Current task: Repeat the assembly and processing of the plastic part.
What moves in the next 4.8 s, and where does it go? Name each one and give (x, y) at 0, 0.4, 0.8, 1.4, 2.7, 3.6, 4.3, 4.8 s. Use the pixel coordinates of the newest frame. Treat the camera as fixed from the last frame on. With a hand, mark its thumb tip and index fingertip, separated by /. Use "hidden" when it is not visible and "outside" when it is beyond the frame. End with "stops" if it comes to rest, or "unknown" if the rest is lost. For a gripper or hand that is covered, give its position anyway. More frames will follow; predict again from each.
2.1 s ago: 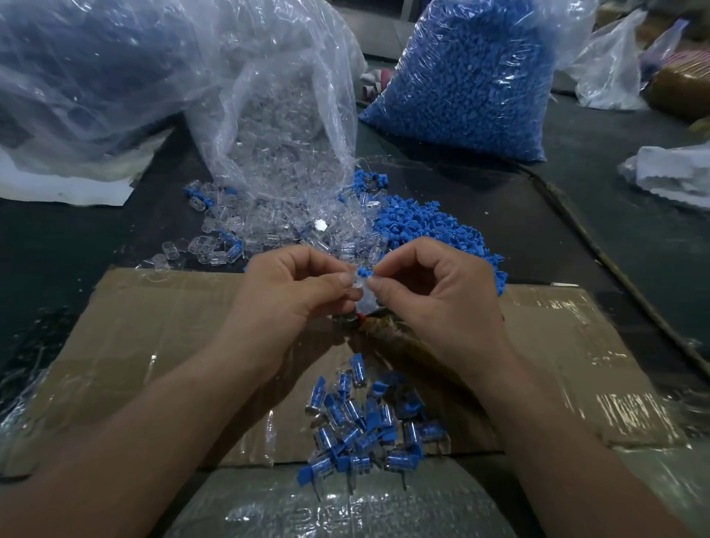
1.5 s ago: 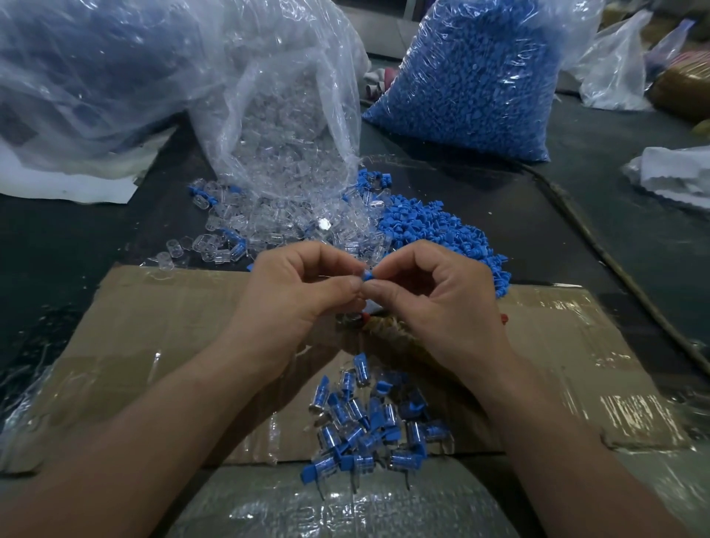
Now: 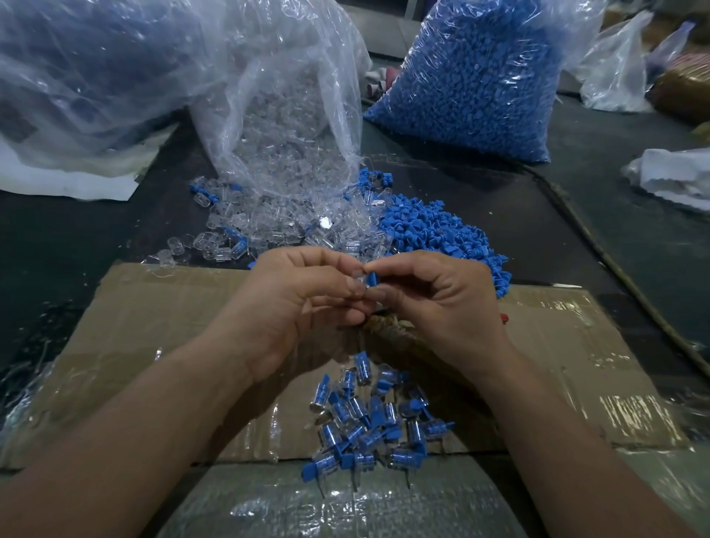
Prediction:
metal pliers with taped handles: (380, 323) (380, 323) (380, 323) (383, 325) (395, 280) (395, 285) (402, 293) (396, 321)
blue and clear plastic part: (369, 280) (366, 285) (365, 288) (344, 263) (339, 251) (339, 255) (371, 275) (398, 374)
left hand: (361, 302)/(368, 286) (365, 300)/(366, 288) (363, 295)/(361, 290) (341, 269)/(339, 264) (336, 259)/(338, 253) (335, 263)/(340, 259) (367, 290)/(367, 287) (399, 383)/(405, 373)
right hand: (366, 288)/(364, 248) (361, 291)/(360, 250) (358, 302)/(353, 263) (397, 371)/(393, 292) (390, 304)/(396, 280) (392, 310)/(402, 303) (400, 314)/(401, 288) (374, 354)/(383, 303)

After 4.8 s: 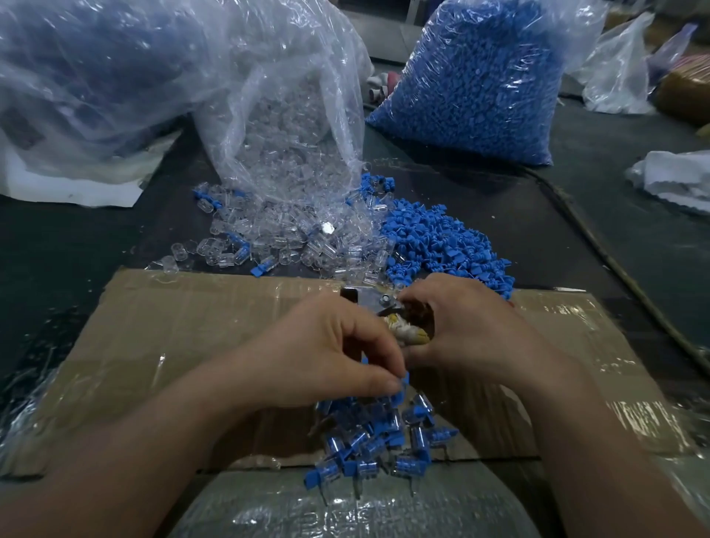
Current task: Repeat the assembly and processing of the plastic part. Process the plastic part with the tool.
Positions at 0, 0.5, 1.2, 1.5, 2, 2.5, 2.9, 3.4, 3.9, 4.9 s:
metal pliers with taped handles: (399, 326) (385, 334) stops
small clear plastic shell: hidden hidden (275, 253) (327, 270) (354, 283) (362, 281) (365, 284) (365, 288) (369, 283) (365, 290)
left hand: (403, 390)/(408, 380) (304, 255)/(312, 234) (299, 250)/(293, 253) (329, 273)/(323, 264) (363, 301)/(364, 278) (366, 301)/(372, 263) (372, 302)/(386, 255) (367, 298)/(381, 251) (386, 298)/(390, 255) (360, 300)/(374, 292)
right hand: (377, 360)/(386, 308) (381, 344)/(382, 296) (433, 256)/(445, 274) (415, 276)/(412, 268) (412, 274)/(400, 266) (381, 276)/(377, 270) (367, 286)/(372, 282) (356, 297)/(370, 280) (379, 299)/(371, 264) (364, 299)/(364, 268)

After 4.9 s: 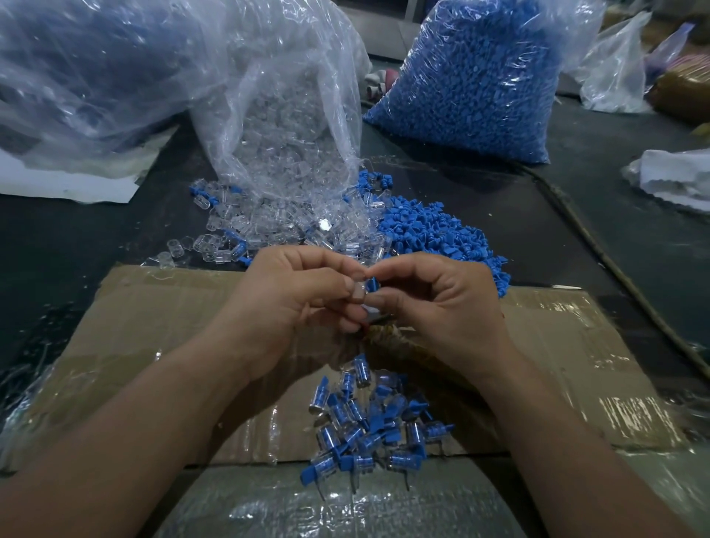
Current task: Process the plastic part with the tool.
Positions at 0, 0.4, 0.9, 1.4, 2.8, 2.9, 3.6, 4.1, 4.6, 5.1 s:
metal pliers with taped handles: (384, 333) (384, 333) (384, 333) (383, 333) (404, 280) (400, 282) (397, 287) (394, 289) (408, 282) (402, 315)
small blue plastic piece: (372, 285) (372, 286) (369, 296) (348, 269) (342, 256) (343, 258) (343, 261) (340, 260) (332, 247) (398, 364)
left hand: (357, 297)/(371, 289) (366, 302)/(376, 288) (364, 308)/(367, 299) (343, 285)/(344, 275) (340, 267)/(342, 258) (339, 267)/(343, 260) (339, 270)/(347, 264) (337, 266)/(342, 262) (328, 252)/(332, 246) (398, 358)/(405, 352)
right hand: (361, 296)/(361, 265) (363, 299)/(359, 263) (359, 307)/(355, 263) (400, 366)/(397, 304) (388, 294)/(407, 275) (387, 297)/(404, 277) (381, 303)/(405, 298) (375, 303)/(396, 303) (389, 298)/(402, 287) (379, 342)/(390, 301)

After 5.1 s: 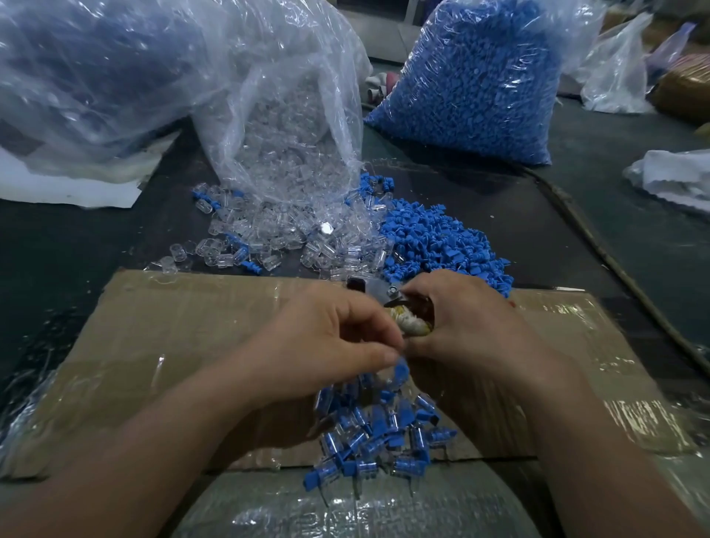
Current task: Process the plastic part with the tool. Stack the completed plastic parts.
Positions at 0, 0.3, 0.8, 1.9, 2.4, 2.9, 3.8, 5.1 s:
metal pliers with taped handles: (404, 318) (406, 325) (391, 330) stops
small blue plastic piece: (401, 367) (396, 383) stops
small blue plastic piece: hidden hidden hidden hidden hidden (416, 258) (368, 283) (367, 289)
small clear plastic shell: hidden hidden hidden (346, 276) (358, 289) (355, 281) (361, 284) (360, 289)
left hand: (401, 362)/(407, 355) (400, 346)/(405, 339) (307, 268)/(322, 226) (357, 288)/(350, 274) (368, 306)/(362, 292) (353, 291)/(358, 276) (369, 294)/(374, 277) (366, 299)/(357, 283)
right hand: (381, 345)/(392, 304) (375, 361)/(384, 296) (378, 348)/(382, 292) (418, 268)/(410, 241) (406, 280)/(406, 275) (411, 260)/(399, 253) (367, 283)/(358, 271) (358, 301)/(355, 260)

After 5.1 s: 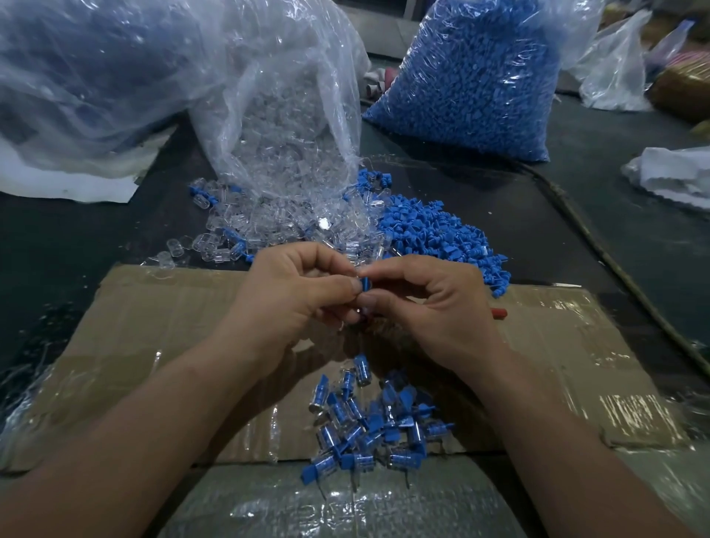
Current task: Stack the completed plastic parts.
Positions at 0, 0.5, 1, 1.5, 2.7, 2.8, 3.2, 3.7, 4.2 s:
metal pliers with taped handles: (379, 325) (379, 325) (379, 325) (389, 326) (399, 283) (399, 283) (397, 286) (394, 287) (400, 285)
small blue plastic piece: (365, 284) (369, 291) (356, 277) (350, 266) (343, 256) (343, 256) (343, 259) (339, 259) (332, 248)
left hand: (364, 294)/(355, 278) (366, 303)/(363, 289) (352, 287)/(350, 283) (347, 278)/(344, 271) (340, 266)/(341, 262) (340, 265)/(341, 261) (342, 267)/(344, 262) (339, 267)/(341, 264) (329, 254)/(332, 251)
right hand: (356, 296)/(353, 255) (362, 299)/(360, 259) (391, 300)/(401, 272) (402, 358)/(400, 298) (392, 304)/(404, 281) (392, 304)/(403, 281) (392, 308)/(408, 299) (388, 307)/(403, 301) (399, 303)/(403, 287)

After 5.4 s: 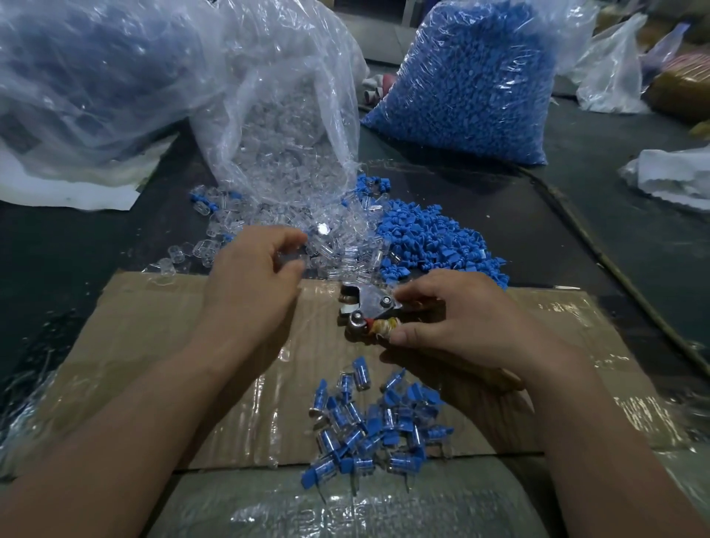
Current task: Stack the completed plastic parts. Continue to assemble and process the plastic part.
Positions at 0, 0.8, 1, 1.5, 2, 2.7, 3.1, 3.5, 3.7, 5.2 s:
small clear plastic shell: hidden hidden (302, 259) (331, 265) (348, 277) (352, 283) (350, 272) (349, 273) (352, 275) hidden
left hand: (302, 256)/(310, 230) (313, 267)/(312, 261) (301, 255)/(313, 248) (321, 271)/(339, 256) (354, 291)/(357, 283) (349, 296)/(353, 281) (349, 289)/(360, 261) (350, 292)/(356, 263) (357, 294)/(356, 268) (372, 295)/(368, 284)
right hand: (379, 335)/(382, 288) (406, 278)/(406, 279) (410, 272)/(412, 276) (413, 265)/(406, 254) (398, 276)/(389, 265) (399, 275)/(402, 275) (399, 275)/(400, 262) (405, 268)/(399, 269) (398, 268)/(405, 272) (366, 299)/(357, 277)

